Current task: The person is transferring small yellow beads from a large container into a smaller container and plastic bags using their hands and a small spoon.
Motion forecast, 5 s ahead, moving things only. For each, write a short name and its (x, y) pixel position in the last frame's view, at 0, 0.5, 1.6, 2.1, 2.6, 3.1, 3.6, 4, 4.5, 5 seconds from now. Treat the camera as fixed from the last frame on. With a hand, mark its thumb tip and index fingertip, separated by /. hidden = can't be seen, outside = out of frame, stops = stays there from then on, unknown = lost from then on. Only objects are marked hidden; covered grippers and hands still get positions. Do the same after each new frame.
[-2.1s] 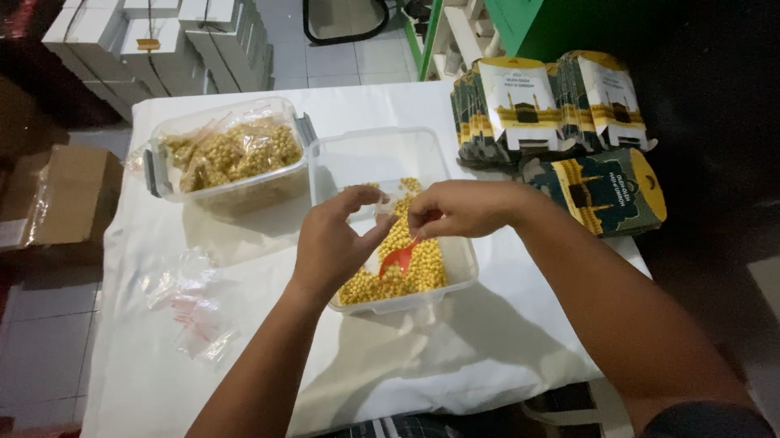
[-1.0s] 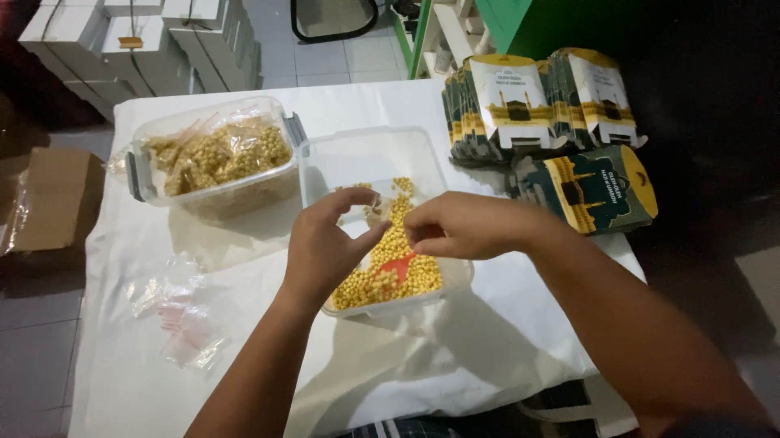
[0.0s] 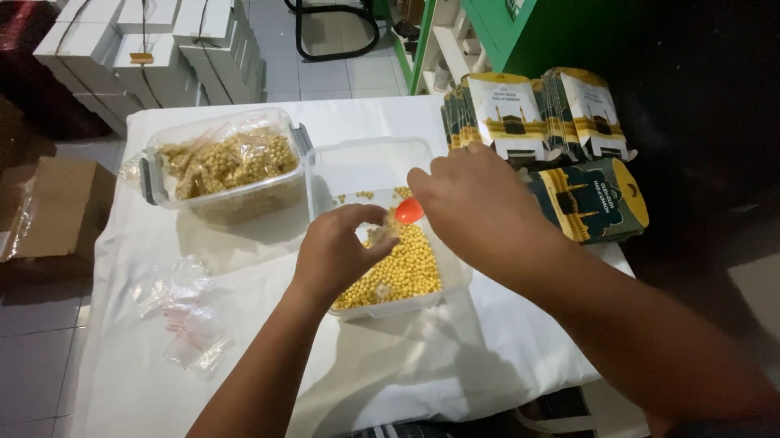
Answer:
small red plastic spoon: (411, 211) (398, 279) (389, 281) stops
small clear zip bag: (381, 231) (387, 210) (392, 219) (387, 221) (350, 189) hidden hidden hidden hidden hidden
small clear zip bag: hidden hidden hidden hidden hidden hidden (206, 336) (193, 373) (171, 321) (364, 207)
left hand: (393, 239)/(385, 215) (392, 225)/(375, 214) (382, 214)/(384, 209) (378, 217)/(381, 214) (341, 171)/(337, 171) (223, 140)/(201, 119) (216, 348)/(205, 317) (200, 373)/(199, 370) (169, 317)/(154, 312) (345, 197)/(348, 199)
right hand: (436, 193)/(436, 199) (410, 266)/(412, 249) (396, 206)/(397, 212) (392, 211)/(393, 217) (384, 215)/(398, 213) (377, 226)/(392, 227) (377, 236)/(388, 236) (376, 234)/(388, 239) (375, 232)/(390, 237) (381, 220)/(380, 217)

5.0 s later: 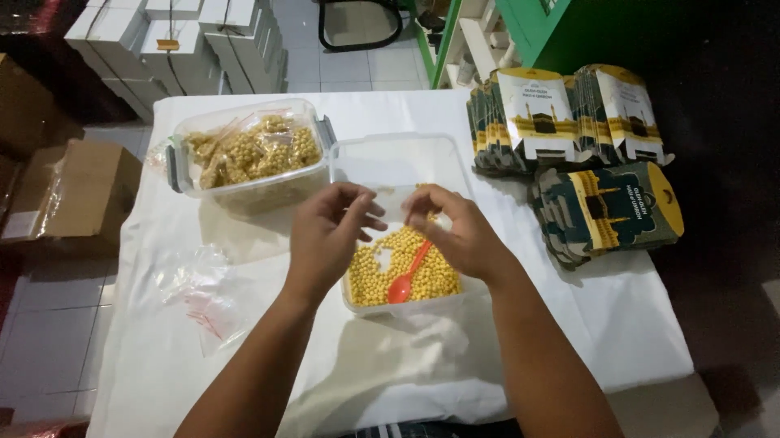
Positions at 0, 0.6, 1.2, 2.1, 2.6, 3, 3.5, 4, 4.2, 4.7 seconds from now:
small clear zip bag: (388, 204) (414, 211) (410, 217) (413, 228) (410, 220) (406, 215) (407, 219) (404, 214) (400, 201) (396, 204)
left hand: (368, 194)/(371, 196) (414, 213)/(412, 205) (413, 216)/(414, 211) (411, 228)/(405, 231) (413, 238)/(420, 207) (413, 230)/(420, 200) (412, 234)/(418, 211) (418, 226)/(410, 200) (409, 206)/(393, 187) (411, 210)/(397, 189)
right hand: (405, 219)/(403, 215) (412, 209)/(414, 213) (408, 226)/(416, 230) (411, 217)/(419, 223) (411, 219)/(415, 220) (411, 220)/(415, 204) (413, 218)/(415, 220) (433, 208)/(418, 220) (427, 229)/(413, 237) (421, 267)/(424, 278)

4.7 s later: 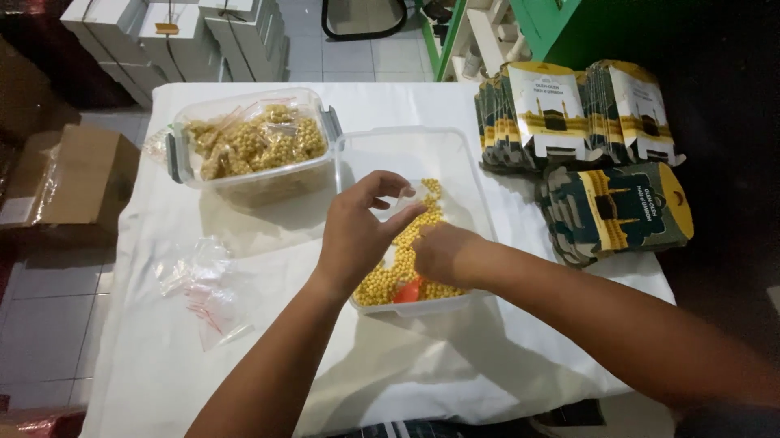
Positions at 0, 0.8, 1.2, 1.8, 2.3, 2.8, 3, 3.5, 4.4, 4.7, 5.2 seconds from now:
small red plastic spoon: (411, 290) (395, 295) (400, 230) (371, 212) (396, 277) (395, 290) (401, 291) (431, 255) (459, 208) (458, 229) (398, 289)
small clear zip bag: (406, 200) (407, 197) (403, 196) (392, 194) (400, 197) (402, 198) (405, 198) (404, 201) (414, 221) (401, 205) (404, 205)
left hand: (422, 206)/(407, 184) (423, 206)/(406, 185) (416, 195)/(395, 179) (417, 196)/(392, 180) (418, 199)/(396, 179) (421, 208)/(404, 176) (418, 206)/(404, 174) (422, 207)/(406, 175) (428, 237)/(424, 202) (424, 210)/(412, 185) (417, 208)/(406, 184)
right hand: (426, 263)/(429, 275) (425, 300)/(414, 298) (423, 242)/(427, 233) (390, 205)/(401, 208) (423, 262)/(420, 258) (420, 272)/(417, 284) (424, 281)/(425, 285) (463, 241)/(450, 242) (484, 191)/(508, 216) (476, 217)/(490, 241) (417, 269)/(413, 269)

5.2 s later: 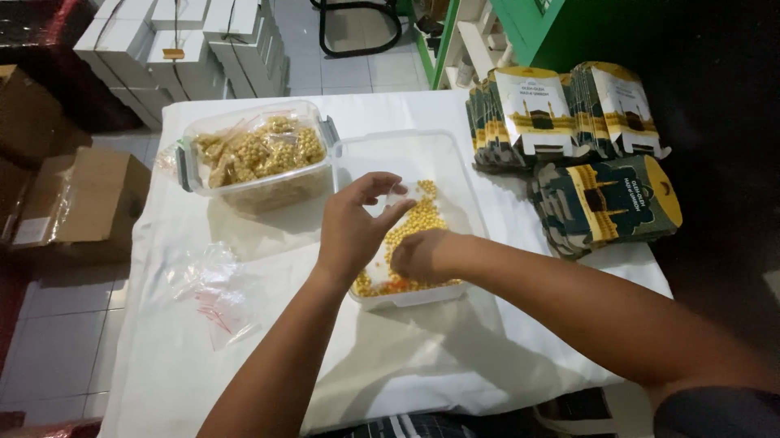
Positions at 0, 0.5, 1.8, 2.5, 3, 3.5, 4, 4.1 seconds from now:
small red plastic spoon: (397, 285) (415, 248) (443, 196) (413, 255) (405, 263) (459, 198) (453, 203) (452, 203)
small clear zip bag: (397, 201) (399, 199) (405, 216) (401, 200) (400, 202) (408, 209) stops
left hand: (409, 203)/(399, 181) (414, 207)/(399, 178) (420, 226)/(417, 196) (419, 205)/(403, 184) (416, 204)/(404, 181) (419, 226)/(413, 193) stops
right hand: (415, 265)/(411, 266) (438, 241)/(432, 242) (480, 190)/(469, 183) (427, 239)/(420, 234) (426, 252)/(428, 252) (486, 189)/(480, 186) (479, 192)/(473, 191) (480, 193)/(473, 192)

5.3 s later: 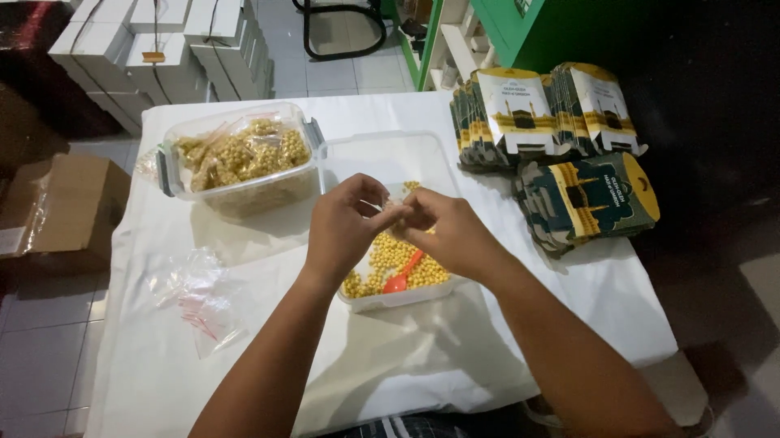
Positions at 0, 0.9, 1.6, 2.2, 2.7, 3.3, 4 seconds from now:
left hand: (409, 210)/(387, 197) (395, 203)/(395, 197) (390, 201)/(390, 195) (393, 207)/(394, 199) (401, 215)/(399, 208) (402, 213)/(402, 208) (391, 202)/(391, 202)
right hand: (396, 236)/(399, 219) (414, 200)/(413, 202) (418, 195)/(418, 200) (410, 203)/(411, 205) (406, 213)/(404, 214) (407, 211)/(407, 211) (409, 207)/(414, 212)

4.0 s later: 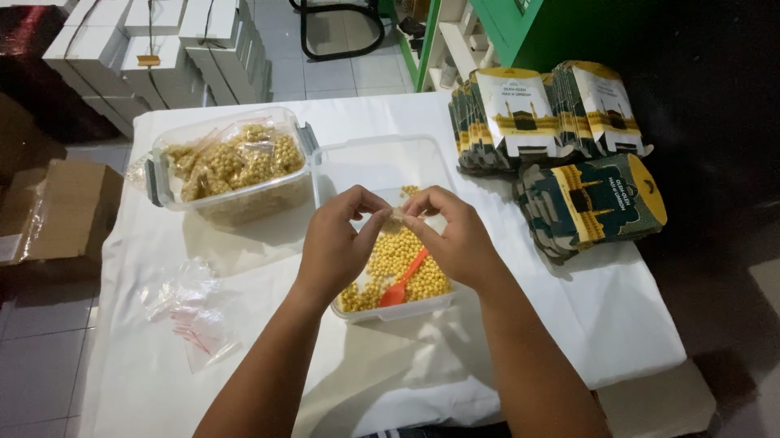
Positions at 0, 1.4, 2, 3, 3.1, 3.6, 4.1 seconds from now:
small clear zip bag: hidden hidden hidden (200, 334) (226, 316) (390, 212) (393, 225)
left hand: (387, 213)/(386, 212) (268, 112)/(262, 103) (165, 256)/(153, 256) (189, 326)/(196, 329) (224, 305)/(221, 302) (375, 212)/(373, 207) (398, 230)/(386, 220)
right hand: (405, 218)/(411, 222) (410, 220)/(436, 239) (391, 232)/(412, 245) (388, 237)/(411, 253) (388, 237)/(409, 252) (403, 218)/(402, 229) (397, 226)/(404, 234)

